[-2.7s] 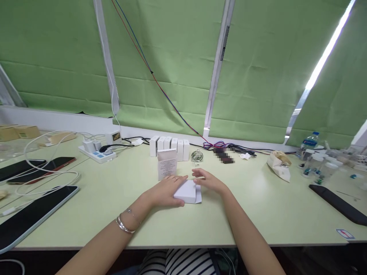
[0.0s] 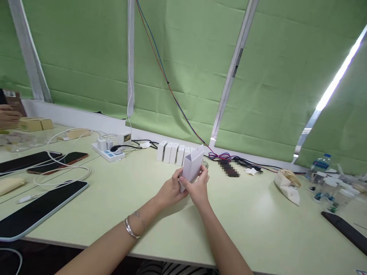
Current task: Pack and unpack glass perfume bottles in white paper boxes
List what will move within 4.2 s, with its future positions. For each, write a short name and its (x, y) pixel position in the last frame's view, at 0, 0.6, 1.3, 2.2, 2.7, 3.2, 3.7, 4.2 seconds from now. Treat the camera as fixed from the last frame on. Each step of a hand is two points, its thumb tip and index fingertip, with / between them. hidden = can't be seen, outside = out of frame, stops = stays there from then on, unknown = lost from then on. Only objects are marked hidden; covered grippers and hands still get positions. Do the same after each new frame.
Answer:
white folded paper insert: (193, 164) (193, 165) (195, 166) (194, 166) (190, 163) (193, 163) (193, 165) (202, 171)
white printed perfume box: (182, 185) (181, 186) (184, 186) (183, 186) (182, 185) (183, 187) (182, 186) (189, 187)
left hand: (187, 188)/(184, 169) (187, 189)/(183, 169) (188, 188)/(188, 176) (186, 189)/(183, 184) (187, 188)/(182, 183) (187, 189)/(182, 184) (187, 188)/(181, 183) (189, 194)/(189, 186)
right hand: (182, 177)/(199, 166) (182, 177)/(200, 168) (186, 175)/(200, 166) (183, 179)/(198, 167) (189, 179)/(197, 167) (188, 178)/(202, 165) (186, 179)/(202, 163) (192, 176)/(215, 157)

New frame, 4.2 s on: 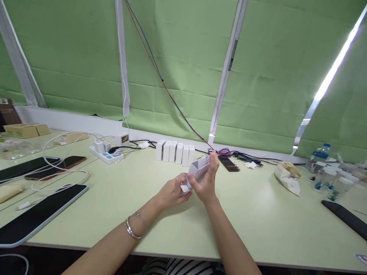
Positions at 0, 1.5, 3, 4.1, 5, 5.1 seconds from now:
white folded paper insert: (200, 167) (180, 171) hidden hidden hidden hidden
white printed perfume box: (188, 184) (178, 178) (167, 165) stops
round glass perfume bottle: (203, 161) (203, 161) (203, 161) (201, 165) (180, 182) (179, 182)
left hand: (188, 191)/(188, 183) (180, 180)/(174, 169) (169, 170)/(167, 163) (179, 195)/(184, 194) (182, 185)/(178, 186) (182, 186)/(178, 186)
right hand: (189, 173)/(212, 152) (181, 183)/(183, 169) (186, 187)/(188, 176) (205, 165)/(207, 165) (195, 174)/(193, 176) (207, 168)/(202, 167)

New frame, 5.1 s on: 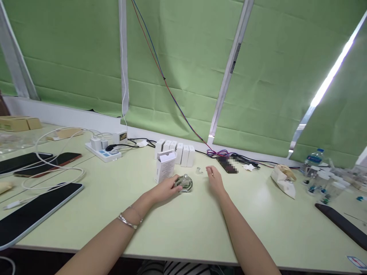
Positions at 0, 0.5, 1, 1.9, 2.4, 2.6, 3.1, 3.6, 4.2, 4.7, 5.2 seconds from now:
round glass perfume bottle: (185, 183) (185, 183) (188, 185) (187, 191) (187, 191) (187, 191) (187, 191) (187, 191) (186, 191) (186, 189) (186, 188)
small silver spray nozzle: (201, 173) (203, 176) (190, 173) (190, 178) (189, 178) (190, 178) (189, 178) (190, 178) (188, 178) stops
left hand: (183, 186)/(178, 187) (184, 186)/(179, 187) (185, 189)/(180, 189) (186, 190)/(178, 191) (187, 190)/(178, 191) (187, 190)/(178, 191) (186, 191)/(178, 192) (186, 191)/(178, 192) (185, 191)/(177, 192) (186, 189)/(186, 174) (183, 189)/(184, 175)
right hand: (207, 170)/(202, 168) (205, 179)/(202, 177) (190, 173)/(191, 172) (192, 174)/(192, 174) (192, 174)/(193, 174) (192, 175)/(192, 175) (191, 175)/(192, 175) (190, 176)/(191, 176) (193, 183)/(189, 176) (186, 190)/(185, 177) (187, 180)/(187, 177)

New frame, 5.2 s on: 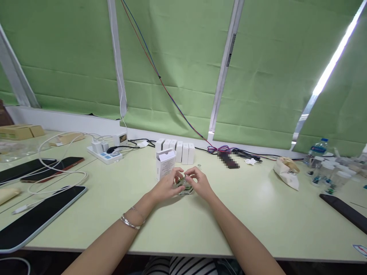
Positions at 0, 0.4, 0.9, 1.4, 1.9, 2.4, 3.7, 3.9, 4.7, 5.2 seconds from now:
left hand: (184, 186)/(183, 172) (184, 186)/(182, 173) (184, 187)/(184, 174) (184, 187)/(184, 172) (185, 187)/(185, 177) (185, 187)/(186, 177) (185, 187)/(182, 182) stops

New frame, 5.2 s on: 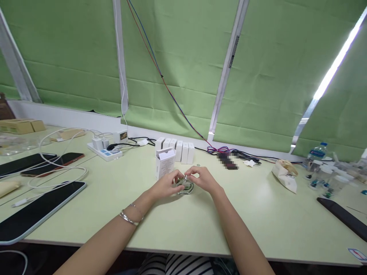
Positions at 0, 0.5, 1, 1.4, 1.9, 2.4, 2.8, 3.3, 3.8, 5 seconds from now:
small clear perfume cap: (198, 165) (198, 165) (198, 165) (198, 165) (198, 165) (197, 168) (197, 170) (194, 174) (194, 168) (187, 176)
right hand: (189, 177)/(185, 178) (188, 177)/(186, 177) (188, 177)/(185, 177) (188, 177)/(185, 176) (195, 171)/(190, 172) (200, 176)/(195, 166) (198, 176)/(194, 170) (195, 180)/(191, 177) (195, 171)/(195, 166) (193, 169)/(187, 173)

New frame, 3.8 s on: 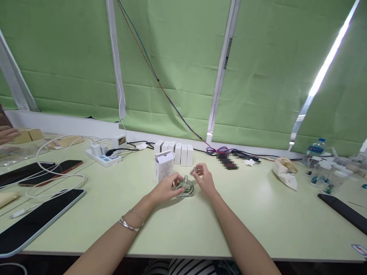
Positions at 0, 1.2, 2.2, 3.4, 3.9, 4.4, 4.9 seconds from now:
small clear perfume cap: (193, 170) (187, 178) stops
right hand: (194, 173)/(194, 168) (192, 171)/(186, 176) stops

